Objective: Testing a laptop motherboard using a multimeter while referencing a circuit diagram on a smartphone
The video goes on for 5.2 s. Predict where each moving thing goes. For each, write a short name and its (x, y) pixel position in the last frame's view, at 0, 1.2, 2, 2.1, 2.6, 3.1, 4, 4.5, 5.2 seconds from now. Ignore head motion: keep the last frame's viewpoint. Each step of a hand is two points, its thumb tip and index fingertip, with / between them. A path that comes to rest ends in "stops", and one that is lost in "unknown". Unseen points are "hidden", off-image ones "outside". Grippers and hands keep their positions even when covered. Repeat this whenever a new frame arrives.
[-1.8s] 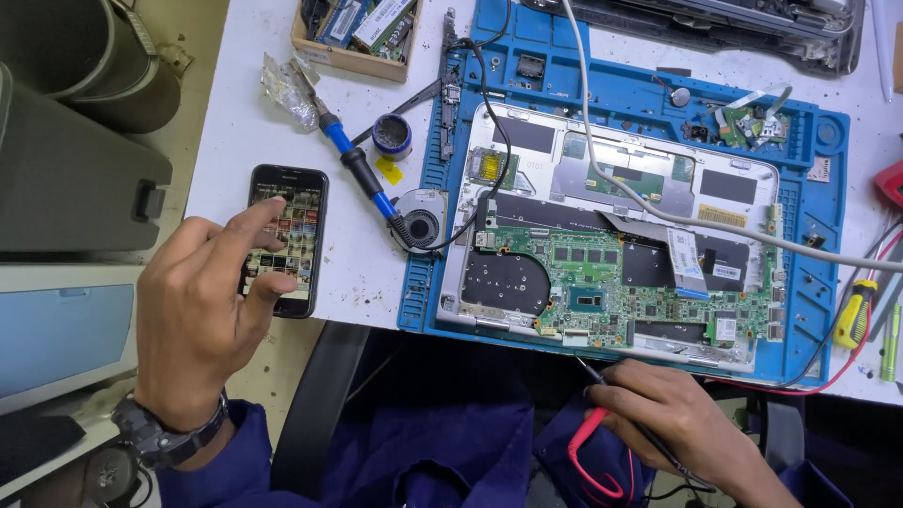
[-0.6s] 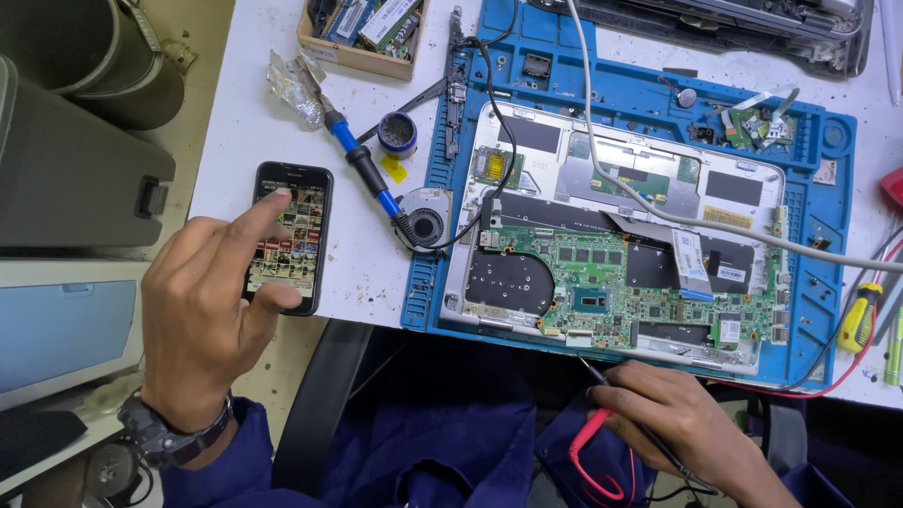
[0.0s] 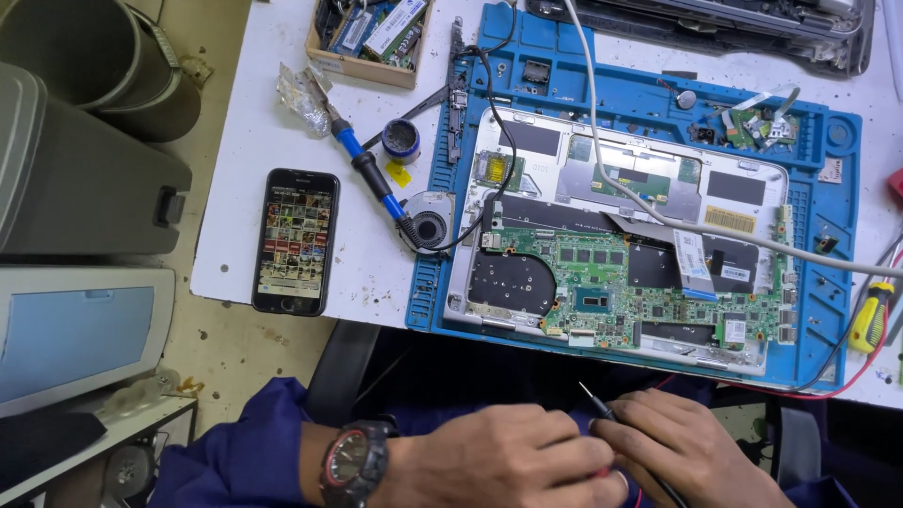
red multimeter probe: (604, 473) (587, 431) (572, 442) (572, 439) (571, 436) (570, 438) (571, 439) (570, 439) (521, 387)
black multimeter probe: (632, 449) (645, 430) (653, 424) (651, 424) (641, 426) (644, 424) (637, 427) (640, 428) (707, 424)
left hand: (604, 486)/(617, 484) (589, 428)/(595, 439) (567, 449)/(578, 449) (566, 446)/(577, 447) (567, 448)/(579, 445) (563, 447)/(578, 447) (565, 448)/(577, 449) (565, 448)/(576, 447) (564, 378)/(576, 368)
right hand: (616, 462)/(594, 433) (610, 417)/(600, 402) (624, 420)/(607, 404) (622, 423)/(602, 403) (608, 430)/(603, 412) (609, 424)/(605, 409) (607, 425)/(602, 418) (613, 431)/(597, 408) (667, 403)/(651, 380)

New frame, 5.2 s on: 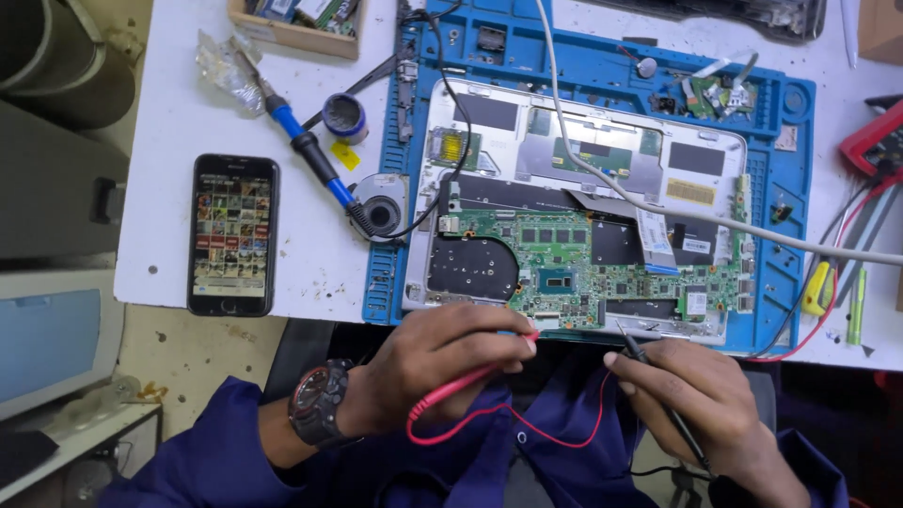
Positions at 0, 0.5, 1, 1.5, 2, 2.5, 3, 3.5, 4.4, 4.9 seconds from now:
red multimeter probe: (473, 374) (481, 324) (478, 326) (478, 326) (480, 326) (474, 331) stops
black multimeter probe: (663, 395) (735, 387) (724, 379) (732, 376) (755, 375) (829, 300) (778, 311) (754, 309) stops
left hand: (518, 361)/(528, 351) (519, 325)/(520, 311) (517, 320)/(519, 309) (515, 318)/(519, 309) (517, 317)/(520, 307) (514, 321)/(519, 311) stops
right hand: (624, 377)/(609, 355) (695, 377)/(684, 335) (683, 372)/(669, 332) (696, 364)/(683, 324) (719, 362)/(741, 316) (762, 287)/(754, 279) (712, 289)/(714, 288) (689, 290)/(693, 287) stops

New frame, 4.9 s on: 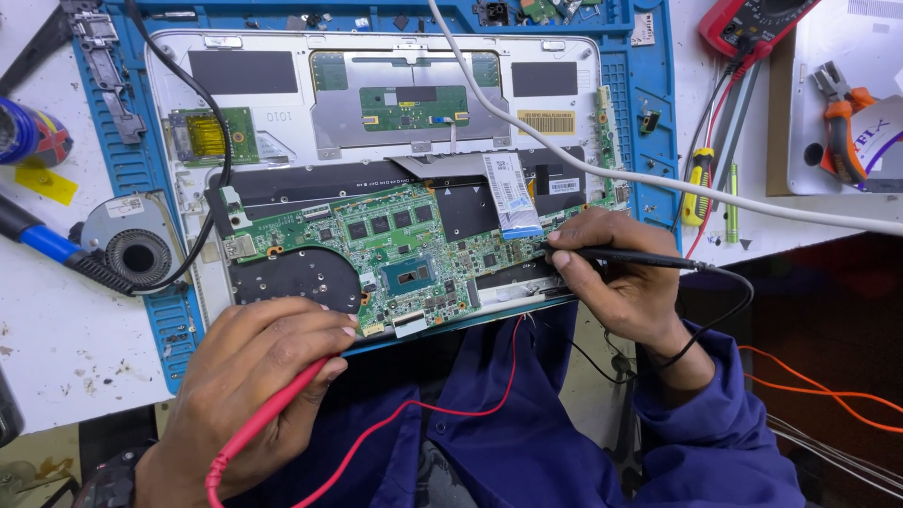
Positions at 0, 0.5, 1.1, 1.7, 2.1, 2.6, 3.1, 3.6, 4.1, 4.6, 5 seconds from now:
red multimeter probe: (285, 395) (285, 395) (285, 396) (284, 395) (284, 395) (285, 396) (282, 395) (290, 409) (293, 418) stops
black multimeter probe: (625, 255) (625, 256) (624, 258) (624, 260) (624, 259) (623, 260) (620, 261) (647, 269) (656, 269) (645, 264) (638, 259)
left hand: (343, 360)/(352, 338) (342, 359)/(349, 340) (342, 359)/(352, 337) (342, 360)/(350, 342) (343, 360)/(352, 338) (343, 360)/(352, 338) (334, 363)/(344, 345) (324, 401)/(321, 380) (326, 425)/(324, 385) stops
right hand: (557, 251)/(560, 245) (557, 252)/(558, 246) (555, 252)/(557, 246) (555, 254)/(558, 253) (555, 255)/(556, 251) (558, 259)/(557, 252) (558, 258)/(561, 251) (589, 261)/(598, 248) (599, 260)/(604, 245) (591, 257)/(597, 241) (589, 253)/(592, 237)

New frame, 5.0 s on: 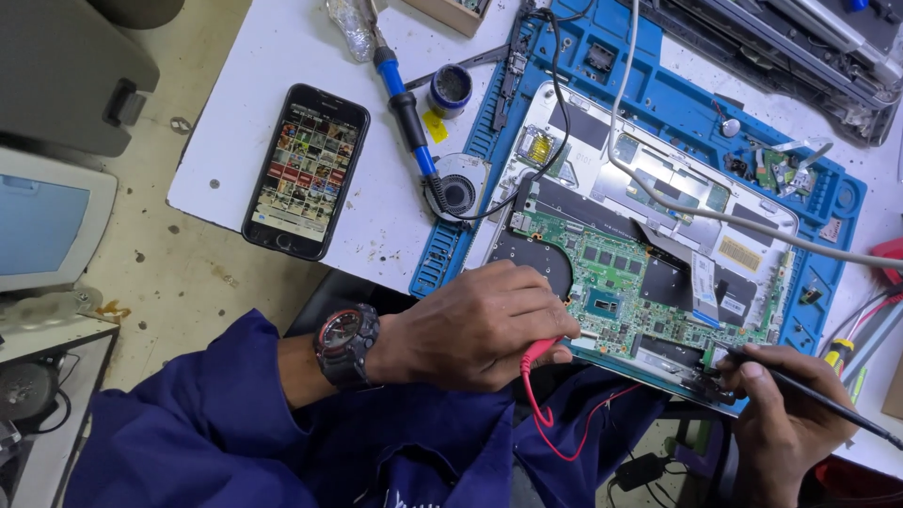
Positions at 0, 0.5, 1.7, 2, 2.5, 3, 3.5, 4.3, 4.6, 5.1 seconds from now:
red multimeter probe: (543, 346) (542, 344) (563, 436) (581, 436) (661, 423) (666, 420) (668, 417) stops
black multimeter probe: (793, 382) (796, 384) (622, 451) (640, 442) (732, 435) (744, 435) stops
left hand: (569, 355)/(573, 335) (570, 355)/(572, 335) (587, 440)/(565, 438) (580, 419)/(580, 406) (296, 192)/(346, 110) (272, 199)/(318, 115) (281, 195)/(325, 109) (263, 197)/(320, 107) (266, 198)/(321, 106) (283, 196)/(331, 115)
right hand: (747, 358)/(753, 348) (747, 358)/(753, 348) (588, 449)/(571, 421) (608, 441)/(599, 419) (696, 412)/(680, 393) (704, 409)/(689, 389) stops

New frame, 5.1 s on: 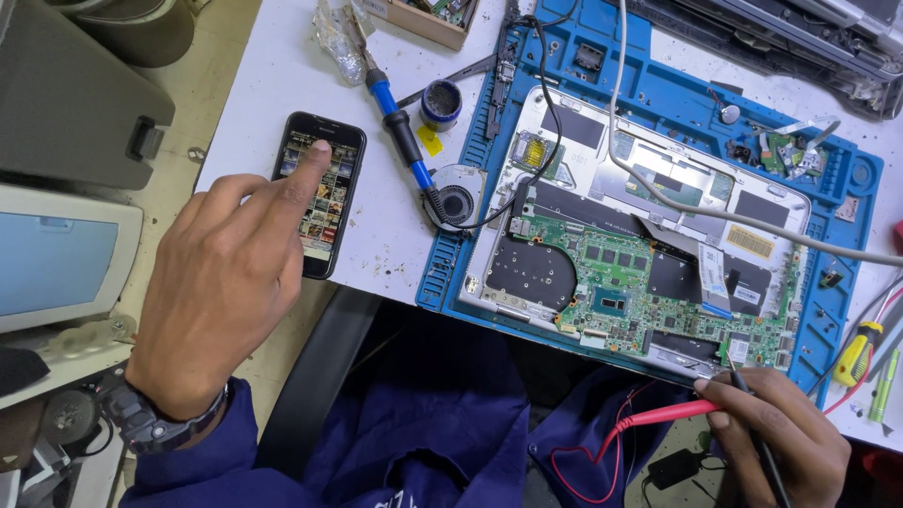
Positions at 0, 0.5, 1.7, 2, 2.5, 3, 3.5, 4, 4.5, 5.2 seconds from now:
left hand: (282, 225)/(320, 146) (273, 234)/(315, 150) (276, 234)/(315, 145) (280, 231)/(312, 144) (264, 230)/(310, 145) (267, 228)/(311, 146) (270, 235)/(314, 148) (273, 235)/(317, 148) (282, 237)/(323, 146) (281, 226)/(311, 142)

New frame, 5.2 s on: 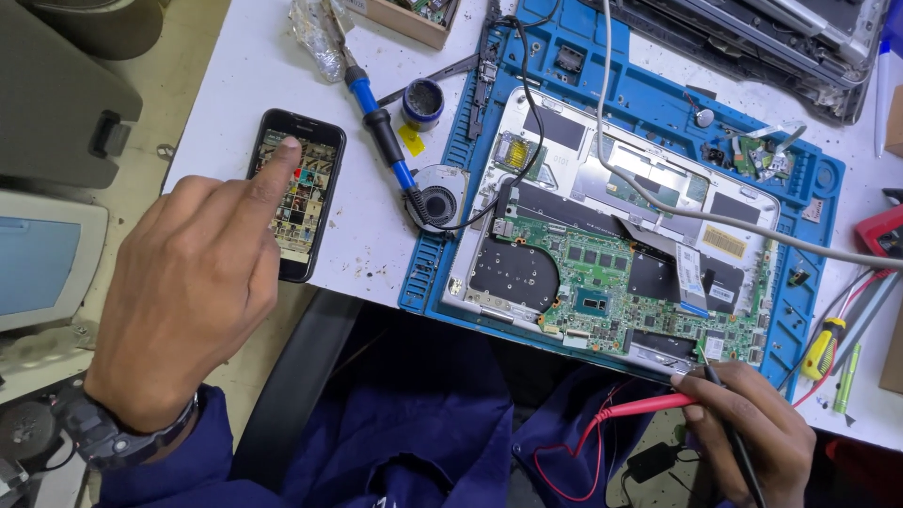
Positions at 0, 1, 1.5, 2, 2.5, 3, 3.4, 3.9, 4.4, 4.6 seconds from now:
left hand: (256, 229)/(288, 142) (243, 225)/(276, 156) (243, 224)/(279, 153) (241, 221)/(275, 149) (238, 220)/(275, 148) (242, 219)/(271, 146) (242, 221)/(272, 150) (245, 225)/(282, 154) (247, 224)/(283, 160) (254, 227)/(285, 149)

